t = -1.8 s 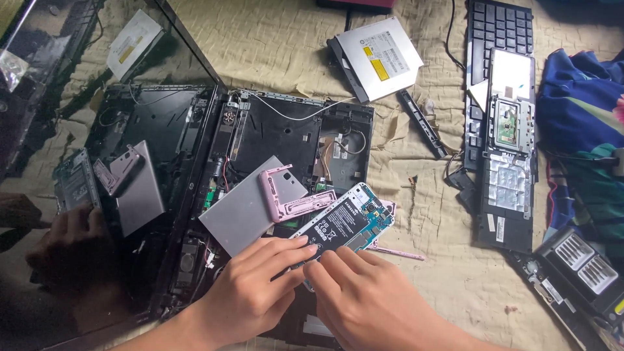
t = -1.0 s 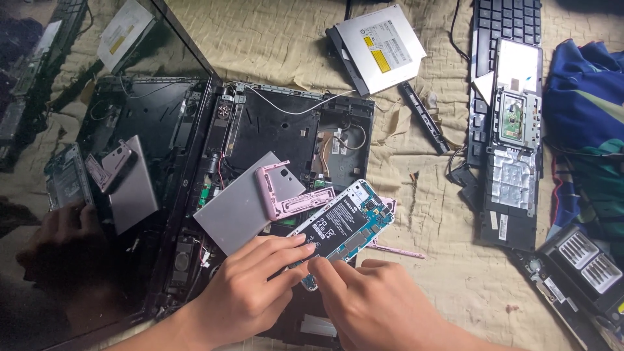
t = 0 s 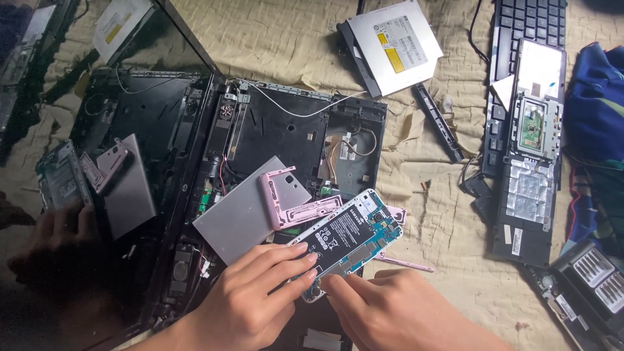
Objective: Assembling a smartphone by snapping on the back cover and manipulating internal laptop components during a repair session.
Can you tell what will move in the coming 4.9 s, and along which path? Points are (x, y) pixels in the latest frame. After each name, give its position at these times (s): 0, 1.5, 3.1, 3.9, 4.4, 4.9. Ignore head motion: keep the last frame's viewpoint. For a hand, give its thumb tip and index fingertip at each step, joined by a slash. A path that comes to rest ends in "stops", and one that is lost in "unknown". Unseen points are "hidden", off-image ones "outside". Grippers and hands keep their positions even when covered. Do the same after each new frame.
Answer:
opened Samsung smartphone: (343, 240) (343, 244) (351, 247) (334, 249) (330, 244) (338, 238)
left hand: (294, 285)/(311, 277) (298, 294)/(302, 287) (302, 272)/(307, 225) (298, 285)/(300, 233) (296, 278)/(307, 240) (300, 278)/(316, 238)
right hand: (340, 291)/(346, 304) (324, 300)/(308, 282) (606, 114)/(604, 112) outside unknown

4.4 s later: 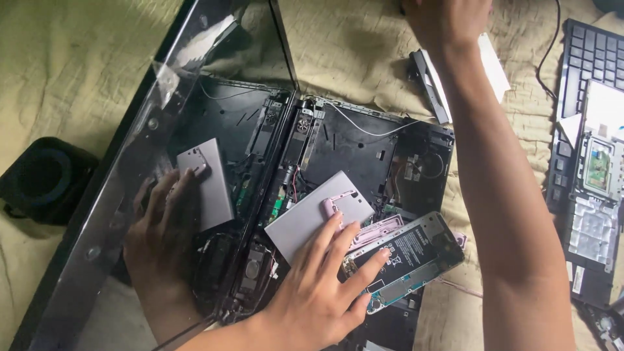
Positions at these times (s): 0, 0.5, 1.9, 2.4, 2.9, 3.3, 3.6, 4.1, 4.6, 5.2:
opened Samsung smartphone: (406, 261) (409, 256) (407, 253) (413, 251) (414, 259) (423, 265) (422, 264) (423, 262) (418, 263) (421, 267)
pink L-shaped lower phone frame: (366, 232) (366, 232) (366, 232) (366, 232) (366, 232) (364, 223) (346, 205) (334, 196) stops
small white screwdriver: hidden hidden hidden hidden hidden (544, 330) (572, 314) (556, 309) (523, 304) (470, 304)
left hand: (366, 290)/(384, 255) (366, 290)/(390, 253) (366, 284)/(383, 250) (375, 283)/(386, 249) (375, 291)/(386, 255) (384, 296)/(383, 242) (384, 286)/(371, 228) (398, 322)/(408, 266) (392, 312)/(396, 268) (389, 308)/(391, 280)

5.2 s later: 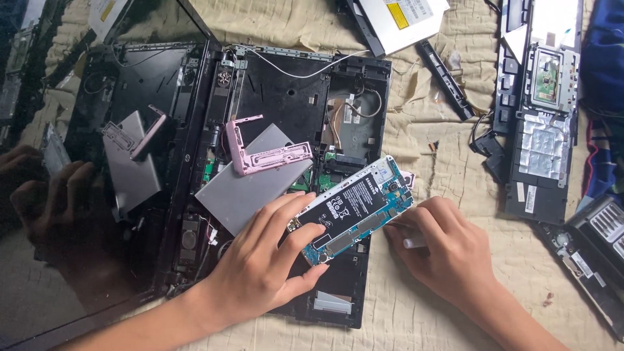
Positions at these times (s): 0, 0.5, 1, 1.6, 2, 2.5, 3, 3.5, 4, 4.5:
opened Samsung smartphone: (351, 211) (351, 215) (350, 238) (322, 251) (330, 263) (302, 225) (312, 237) (320, 244) stops
pink upper phone frame with camera cutout: (407, 181) (425, 177) (425, 182) (421, 195) (418, 197) (421, 196) (456, 169) (351, 208) (320, 194) (328, 204)
small white screwdriver: (413, 242) (432, 238) (464, 219) (451, 223) (424, 219) (429, 217) (405, 239) stops
left hand: (326, 258)/(316, 228) (324, 262)/(313, 229) (315, 286)/(298, 273) (303, 263)/(302, 237) (325, 266)/(326, 225) (298, 241)/(298, 199) (297, 226)/(303, 183) (299, 235)/(320, 212) (296, 234)/(320, 192) (286, 228)/(318, 209)
right hand: (388, 225)/(404, 223) (440, 222)/(426, 213) (474, 207)/(447, 162) (439, 231)/(423, 177) (404, 234)/(407, 167) (402, 196)/(405, 177) (446, 182)/(438, 163) (362, 212)/(345, 188) (329, 191)/(316, 181) (342, 201)/(333, 196)

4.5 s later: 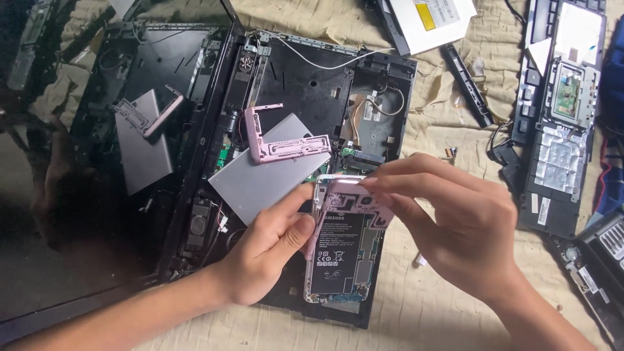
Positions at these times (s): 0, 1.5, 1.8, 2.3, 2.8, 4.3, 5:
opened Samsung smartphone: (343, 242) (338, 246) (318, 280) (324, 288) (322, 291) (331, 283) (327, 291)
pink upper phone frame with camera cutout: (353, 200) (344, 201) (329, 242) (335, 254) (334, 263) (340, 261) (336, 266)
left hand: (314, 220)/(343, 204) (312, 223)/(338, 192) (306, 228)/(328, 241) (323, 235)/(323, 255) (329, 248)/(330, 267) (317, 240)/(300, 273) (332, 256)/(296, 276)
right hand: (374, 197)/(367, 190) (366, 212)/(368, 181) (343, 252)/(343, 215) (354, 247)/(344, 244) (356, 258)/(356, 265) (357, 260)/(376, 280) (352, 258)/(374, 281)

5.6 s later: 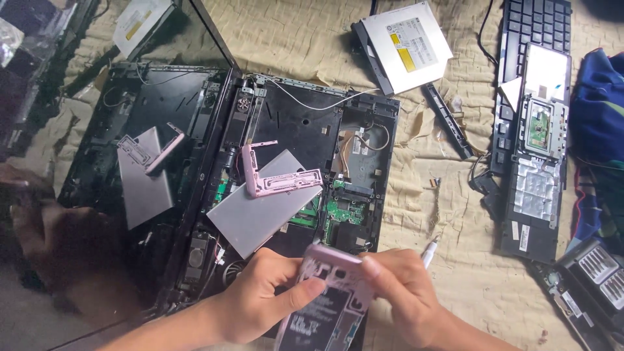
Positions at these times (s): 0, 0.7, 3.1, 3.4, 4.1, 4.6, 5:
opened Samsung smartphone: (326, 304) (354, 280) (328, 326) (316, 310) (312, 298) (320, 289) (320, 285)
pink upper phone frame with camera cutout: (336, 269) (377, 236) (360, 310) (348, 277) (333, 251) (337, 239) (334, 235)
pink L-shaped lower phone frame: (282, 181) (282, 181) (282, 181) (282, 181) (280, 183) (279, 174) (292, 193)
left hand: (319, 284)/(293, 307) (320, 284)/(287, 304) (328, 322)/(319, 314) (315, 290)/(319, 296) (302, 257)/(328, 258) (300, 250)/(323, 260) (300, 259)/(331, 237)
right hand: (366, 266)/(364, 305) (413, 232)/(429, 279) unknown

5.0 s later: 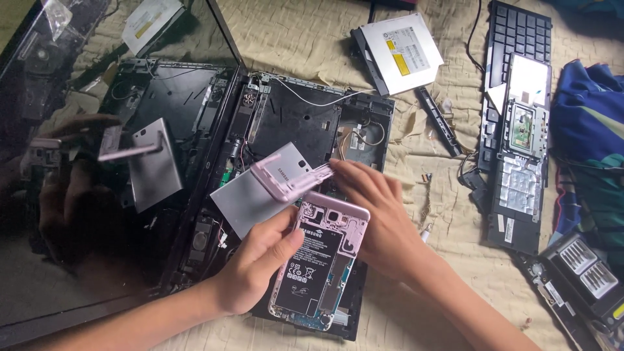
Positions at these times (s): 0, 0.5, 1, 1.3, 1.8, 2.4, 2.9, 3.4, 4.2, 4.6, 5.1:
opened Samsung smartphone: (319, 261) (327, 224) (322, 209) (321, 208) (329, 209) (322, 210) (320, 210) (323, 213) (327, 213) (324, 209) (323, 209)
pink upper phone frame with camera cutout: (332, 215) (321, 178) (309, 162) (309, 160) (317, 165) (316, 159) (314, 159) (316, 160) (319, 164) (315, 160) (313, 159)
pink L-shaped lower phone frame: (293, 182) (372, 177) (373, 183) (393, 175) (357, 248) (341, 255) (341, 255) (344, 258) (347, 250) (347, 244) (345, 243)
left hand: (302, 235)/(330, 220) (312, 248)/(322, 200) (309, 231)/(313, 192) (308, 230)/(308, 183) (305, 232)/(309, 180) (297, 227)/(306, 175) (305, 234)/(311, 180) (302, 233)/(311, 183) stops
right hand: (344, 226)/(330, 173) (377, 184)/(384, 135) (357, 218)/(363, 158) (384, 205)/(399, 134) (366, 272)/(352, 193) (339, 279)/(323, 212) (336, 278)/(322, 210) (340, 283)/(326, 214) (341, 279)/(331, 205) (350, 271)/(343, 195) (347, 273)/(337, 205)

